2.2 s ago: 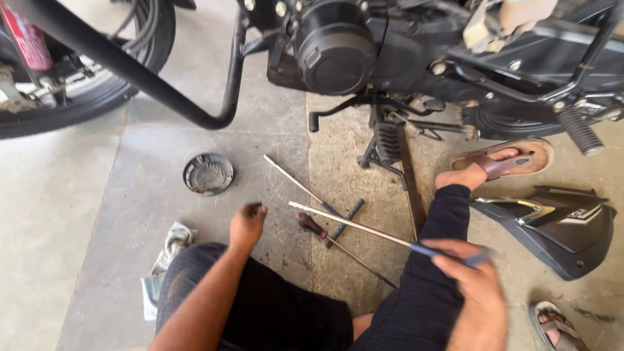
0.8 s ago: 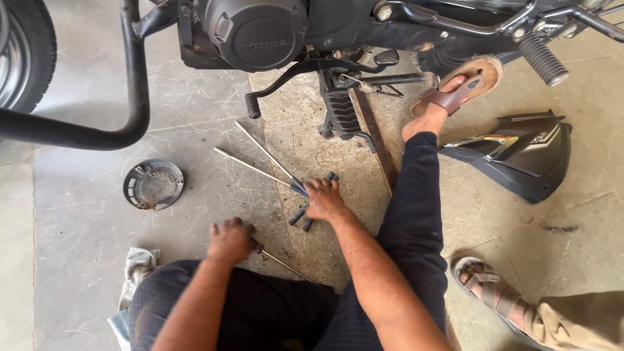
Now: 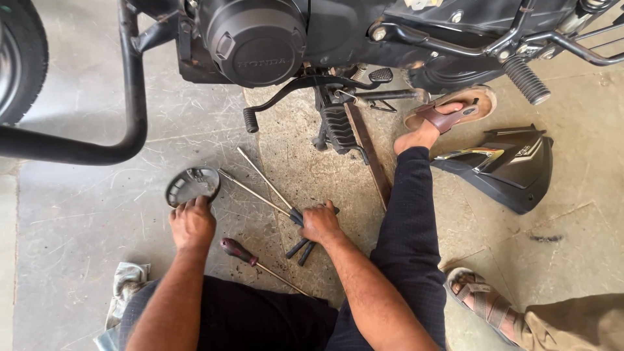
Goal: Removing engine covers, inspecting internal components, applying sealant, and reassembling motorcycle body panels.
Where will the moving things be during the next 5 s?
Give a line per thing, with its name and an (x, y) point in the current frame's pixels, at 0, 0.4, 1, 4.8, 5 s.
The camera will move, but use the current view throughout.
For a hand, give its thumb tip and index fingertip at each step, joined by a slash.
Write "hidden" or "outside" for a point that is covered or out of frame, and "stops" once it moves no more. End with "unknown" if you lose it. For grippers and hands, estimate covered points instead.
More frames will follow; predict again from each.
blue-handled T socket wrench: (276, 191) (279, 189) (286, 185) (255, 169) (255, 169)
dark-handled T socket wrench: (268, 203) (270, 201) (277, 196) (249, 166) (249, 166)
round black engine cover: (192, 187) (188, 189) (172, 200) stops
grey motorcycle side panel with chrome trim: (502, 166) (502, 166) (502, 166) (539, 162) (561, 163)
left hand: (202, 211)/(205, 205) (197, 209)/(196, 206) (250, 251)/(257, 242) unknown
right hand: (301, 233)/(308, 221) (302, 228)/(312, 213) (308, 219)/(316, 211) (471, 178)/(460, 165) (509, 186)/(502, 169)

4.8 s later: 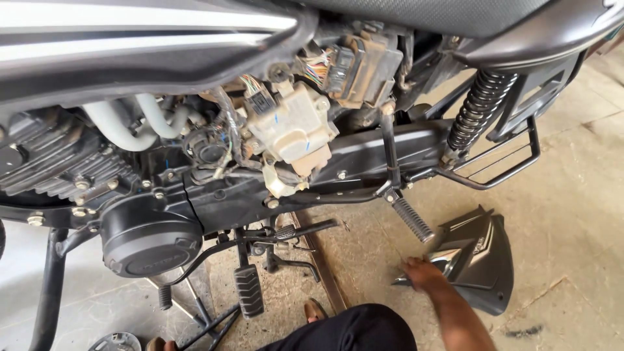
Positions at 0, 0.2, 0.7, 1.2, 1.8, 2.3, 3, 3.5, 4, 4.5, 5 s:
grey motorcycle side panel with chrome trim: (468, 258) (474, 268) outside (228, 266) (227, 191) (245, 179) (233, 146) (232, 145) (228, 133) (245, 166) (246, 132)
right hand: (415, 277)/(403, 263) (440, 291)/(431, 273) outside (449, 254)/(511, 223) (413, 91)/(404, 82) (409, 81)/(425, 80) (427, 63)/(423, 67) (426, 77)/(435, 78) (401, 95)/(400, 90) (409, 93)/(411, 89) (423, 84)/(421, 79)

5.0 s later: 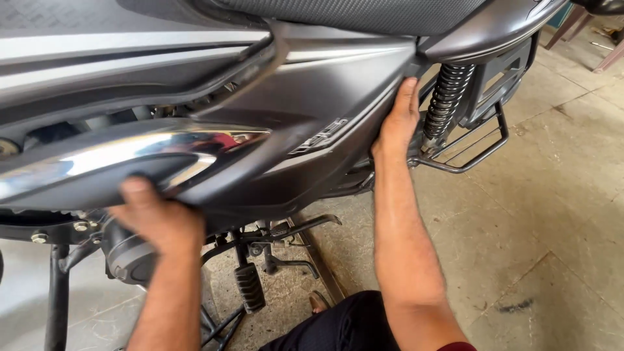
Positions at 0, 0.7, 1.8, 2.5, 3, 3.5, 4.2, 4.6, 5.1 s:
grey motorcycle side panel with chrome trim: (258, 137) (256, 132) (214, 146) (243, 172) (257, 186) stops
small panel screw: hidden hidden hidden hidden hidden hidden hidden (295, 208) (283, 199)
left hand: (134, 181)/(109, 168) (148, 159)/(107, 188) outside (55, 324)/(13, 315) outside (200, 336)/(191, 338) stops
right hand: (412, 81)/(408, 77) (379, 112)/(402, 92) (168, 118)/(162, 20) unknown

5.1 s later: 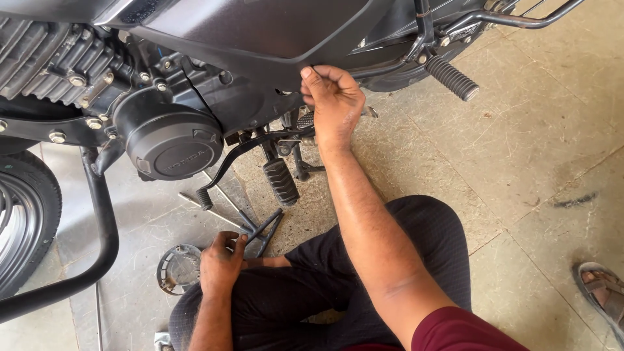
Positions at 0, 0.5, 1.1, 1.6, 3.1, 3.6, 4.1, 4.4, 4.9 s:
long screwdriver with purple and black handle: (99, 330) (99, 330) (99, 330) (99, 330) hidden (231, 343) (403, 185) (392, 183) (383, 179)
right hand: (307, 74)/(312, 70) (309, 74)/(311, 68) (301, 76)/(304, 72) (310, 66)/(308, 78) (315, 66)/(316, 81) (293, 319)/(282, 285) (441, 257)/(458, 217) (425, 253)/(438, 216) (416, 248)/(422, 216)

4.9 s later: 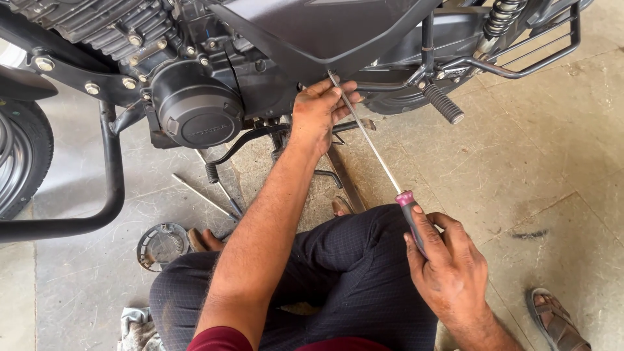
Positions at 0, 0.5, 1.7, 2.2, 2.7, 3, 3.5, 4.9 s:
left hand: (335, 88)/(340, 77) (365, 121)/(367, 126) (374, 130)/(379, 122) (371, 130)/(371, 128) (374, 136)/(379, 130) (365, 125)/(373, 124) (366, 121)/(372, 122) (161, 269)/(136, 281)
right hand: (406, 236)/(415, 206) (435, 257)/(433, 202) (406, 235)/(421, 214) (414, 245)/(430, 203) (399, 253)/(432, 197) (392, 235)/(407, 191) (382, 238)/(400, 190) (228, 222)/(238, 203)

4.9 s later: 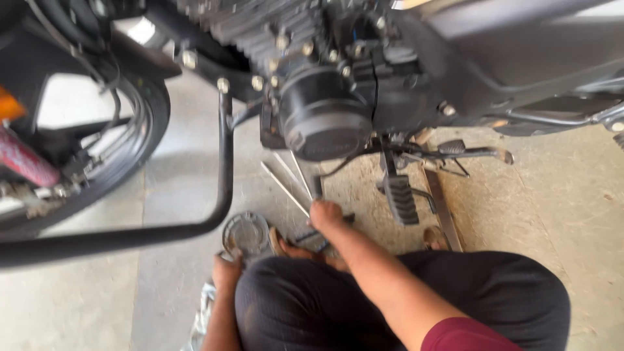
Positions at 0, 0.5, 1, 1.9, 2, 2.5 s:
blue-handled T socket wrench: (306, 185) (350, 180) (371, 235) (408, 267) (408, 268) (374, 235)
dark-handled T socket wrench: (294, 199) (345, 184) (364, 241) (405, 281) (409, 284) (370, 241)
round black engine cover: (246, 235) (230, 250) (202, 278) outside outside hidden
right hand: (305, 218)/(318, 200) (353, 201)/(356, 205) (401, 241)/(397, 232) outside outside (401, 237)/(399, 236)

